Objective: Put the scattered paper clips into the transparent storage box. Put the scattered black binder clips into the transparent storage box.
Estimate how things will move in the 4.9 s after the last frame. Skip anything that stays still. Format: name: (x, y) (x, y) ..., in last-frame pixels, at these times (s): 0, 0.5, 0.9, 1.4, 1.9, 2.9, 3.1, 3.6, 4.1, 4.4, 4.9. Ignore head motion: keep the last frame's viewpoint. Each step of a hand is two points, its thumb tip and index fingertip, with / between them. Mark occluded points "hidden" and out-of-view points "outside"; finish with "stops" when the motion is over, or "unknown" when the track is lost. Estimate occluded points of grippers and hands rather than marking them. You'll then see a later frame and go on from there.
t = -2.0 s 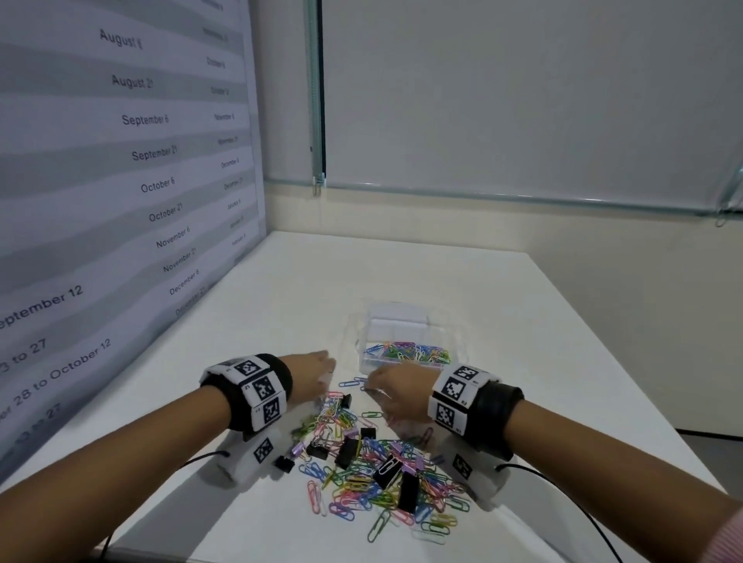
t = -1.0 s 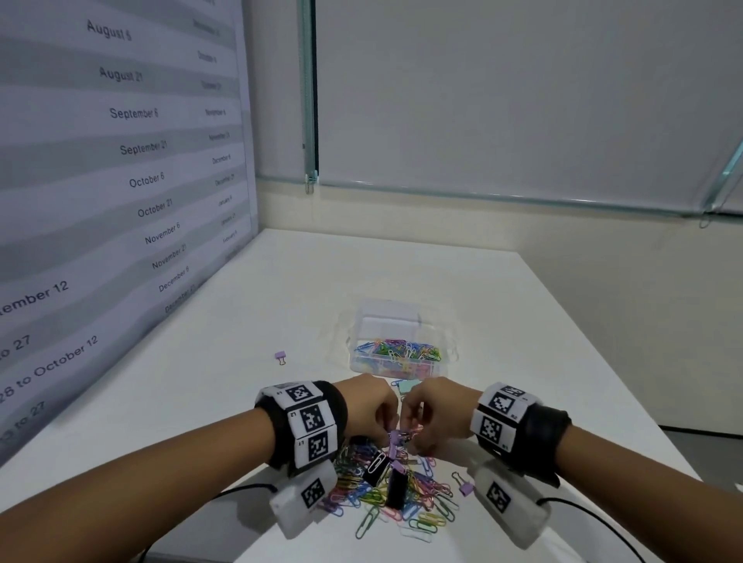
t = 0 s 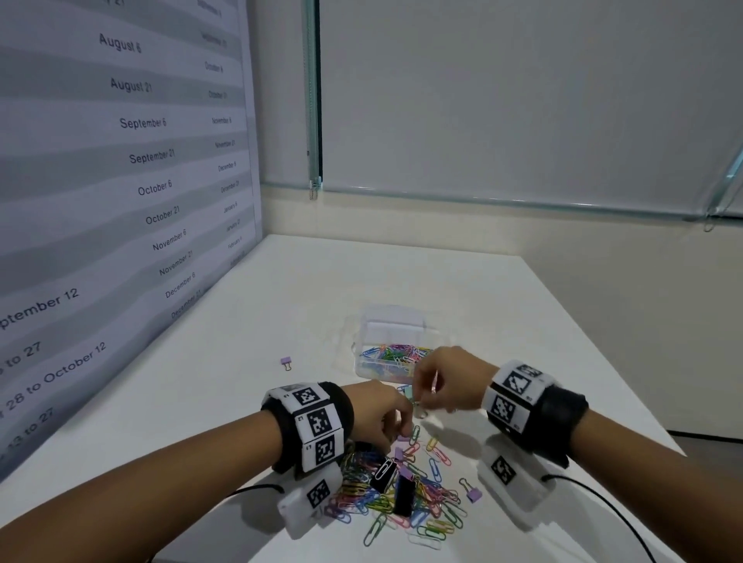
large black binder clip: (383, 475) (383, 475) (383, 475) (383, 475) (383, 475) (383, 475) (383, 475) (383, 475) (386, 467) (387, 418) (358, 399)
large black binder clip: (404, 496) (404, 496) (404, 496) (404, 496) (404, 496) (404, 496) (404, 496) (404, 496) (404, 496) (405, 505) (464, 401)
small purple binder clip: (402, 445) hidden hidden hidden hidden (283, 380) (283, 380) (283, 380) (283, 380) (283, 380) hidden
small purple binder clip: (405, 471) (405, 471) (405, 471) (405, 471) (405, 471) (405, 471) (410, 474) (440, 455) (469, 437) (487, 426) (487, 426)
left hand: (391, 445)/(405, 430) (391, 426)/(403, 422) (400, 427)/(406, 426) (361, 383)/(363, 378) (291, 374)/(292, 369) (376, 457)/(385, 437) (374, 454)/(383, 439) (368, 443)/(388, 436) (391, 482)/(396, 447) (400, 436)/(392, 405) (385, 410)/(368, 397)
right hand: (423, 401)/(417, 401) (401, 461)/(397, 449) (435, 423)/(432, 422) (405, 359)/(423, 374) (380, 373)/(408, 371) (418, 472)/(397, 465) (417, 469)/(404, 462) (425, 471)/(416, 463) (450, 420)/(446, 409) (403, 529)/(401, 481) (455, 416)/(461, 399)

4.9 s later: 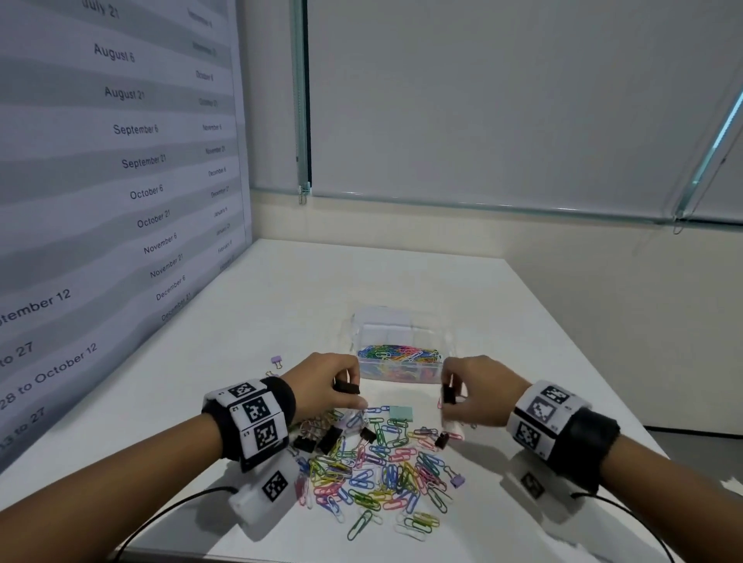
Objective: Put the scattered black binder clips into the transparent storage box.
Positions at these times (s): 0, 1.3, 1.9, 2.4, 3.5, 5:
large black binder clip: (448, 394) hidden hidden (463, 393) stops
mint green binder clip: (401, 413) (401, 413) (401, 411) hidden (490, 394) (490, 394)
left hand: (372, 403)/(356, 390) (334, 421)/(340, 397) (340, 432)/(343, 414) (334, 434)/(334, 411) (302, 371)/(298, 365) (378, 366)/(380, 366)
right hand: (440, 408)/(445, 391) (429, 407)/(425, 394) (393, 409)/(379, 408) (438, 375)/(433, 374) (393, 500)/(358, 439) (402, 441)/(395, 430)

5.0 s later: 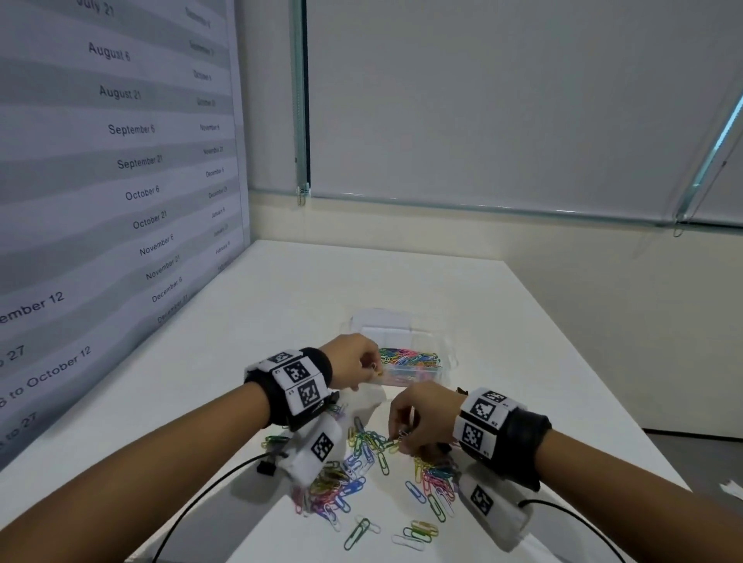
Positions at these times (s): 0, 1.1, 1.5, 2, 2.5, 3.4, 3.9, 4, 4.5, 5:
bunch of colored paper clips: hidden (367, 445) (368, 454) (387, 370) hidden hidden hidden hidden hidden hidden
bunch of colored paper clips: hidden hidden hidden hidden hidden (378, 427) (367, 405) (370, 398) (383, 356) hidden
left hand: (376, 370)/(378, 371) (359, 465)/(373, 413) (348, 473)/(354, 434) (373, 366)/(374, 369) (375, 343)/(391, 337) (375, 449)/(379, 427) (366, 407)/(372, 405) (366, 396)/(374, 395) (372, 359)/(385, 357) (380, 343)/(401, 336)
right hand: (400, 446)/(393, 435) (396, 435)/(390, 405) (377, 479)/(367, 432) (405, 374)/(402, 377) (413, 366)/(405, 365) (418, 377)/(409, 380) (410, 472)/(391, 423) (410, 478)/(389, 433) (410, 399)/(399, 400) (415, 363)/(407, 362)

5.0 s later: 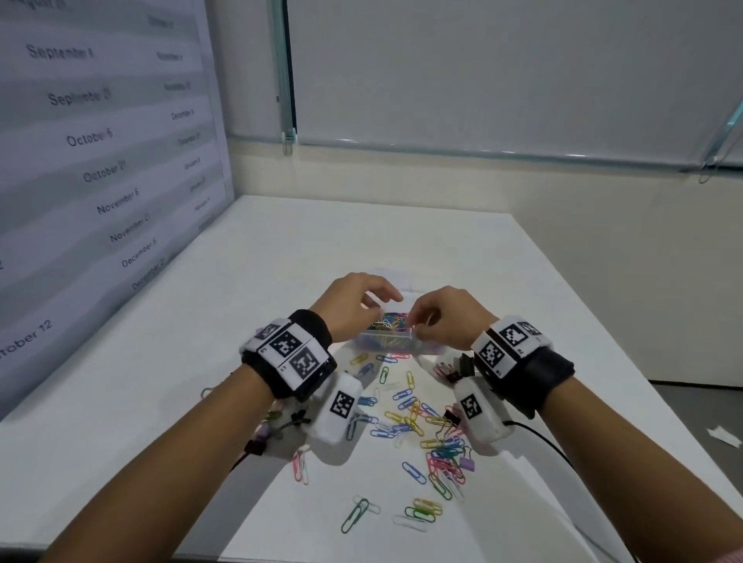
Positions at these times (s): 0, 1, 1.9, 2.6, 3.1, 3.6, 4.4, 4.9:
left hand: (377, 309)/(401, 301) (340, 449)/(354, 386) (342, 422)/(339, 415) (382, 307)/(392, 293) (367, 445)/(367, 404) (356, 418)/(369, 421) (364, 418)/(372, 406) (359, 374)/(376, 359)
right hand: (417, 329)/(407, 328) (368, 434)/(352, 384) (394, 371)/(387, 373) (426, 309)/(415, 310) (400, 427)/(384, 385) (397, 424)/(394, 420) (424, 319)/(419, 317) (405, 354)/(395, 356)

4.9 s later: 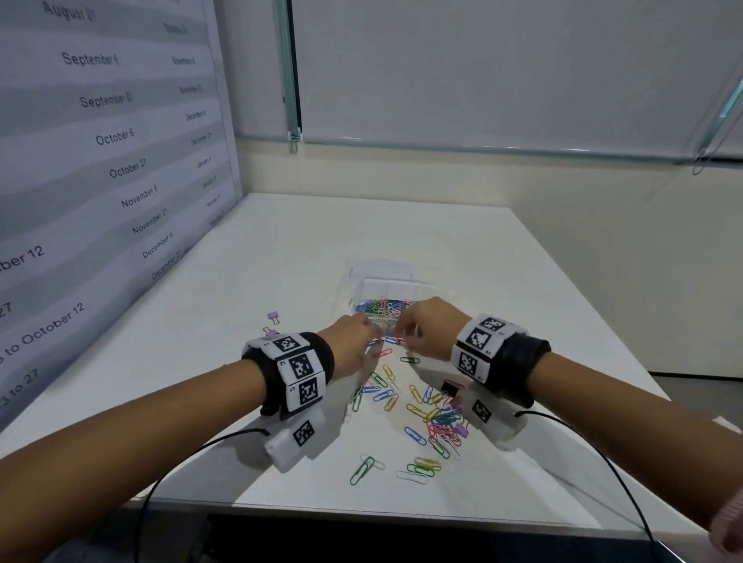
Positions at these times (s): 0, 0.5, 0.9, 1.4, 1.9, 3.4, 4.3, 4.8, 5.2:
bunch of colored paper clips: hidden hidden hidden hidden hidden (416, 416) (422, 411) (424, 392) (433, 294)
left hand: (364, 351)/(380, 339) (380, 391)/(386, 347) (349, 430)/(379, 377) (373, 408)/(372, 393) (374, 400)/(373, 389) (402, 448)/(393, 397) (383, 372)/(387, 371) (381, 290)/(390, 293) (380, 321)/(395, 310)
right hand: (406, 333)/(398, 336) (398, 355)/(390, 348) (401, 423)/(383, 377) (398, 413)/(387, 404) (415, 381)/(414, 377) (416, 422)/(408, 409) (423, 414)/(414, 406) (433, 395)/(427, 388) (433, 299)/(428, 296)

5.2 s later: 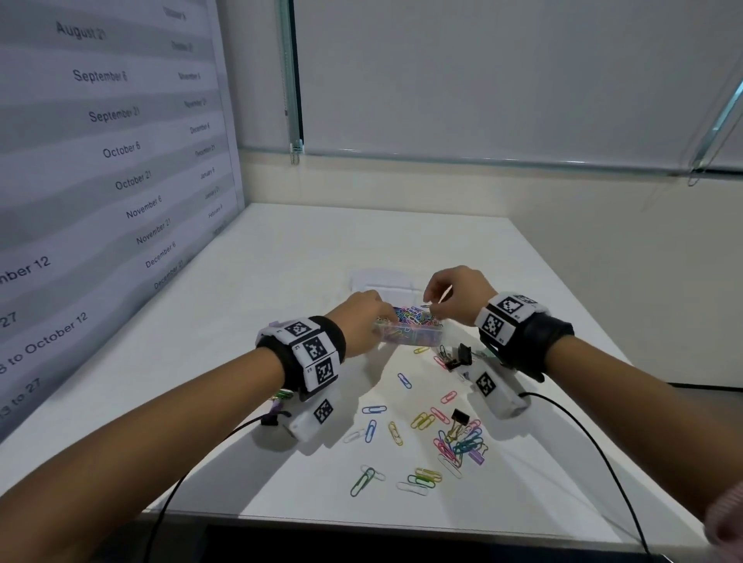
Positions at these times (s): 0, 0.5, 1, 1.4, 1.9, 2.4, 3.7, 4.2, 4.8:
small black binder clip: (460, 417) (460, 417) (464, 415) (506, 409) hidden hidden hidden hidden hidden
large green paper clip: (362, 482) (363, 481) (395, 437) hidden hidden hidden hidden hidden hidden
bunch of colored paper clips: (457, 443) (457, 443) (457, 443) (457, 443) (432, 433) (408, 424) (402, 382) (421, 338) hidden
left hand: (380, 331)/(395, 320) (356, 498)/(395, 406) (390, 433)/(397, 414) (433, 484)/(457, 425) (452, 502)/(473, 421) (409, 450)/(419, 415) (393, 401)/(394, 373) (408, 401)/(403, 369) (380, 372)/(392, 373)
right hand: (433, 309)/(428, 306) (466, 409)/(439, 405) (466, 412)/(463, 404) (500, 391)/(496, 394) (475, 447)/(493, 438) (452, 469)/(443, 469) (405, 401)/(397, 371) (421, 347)/(417, 346) (422, 395)/(409, 363)

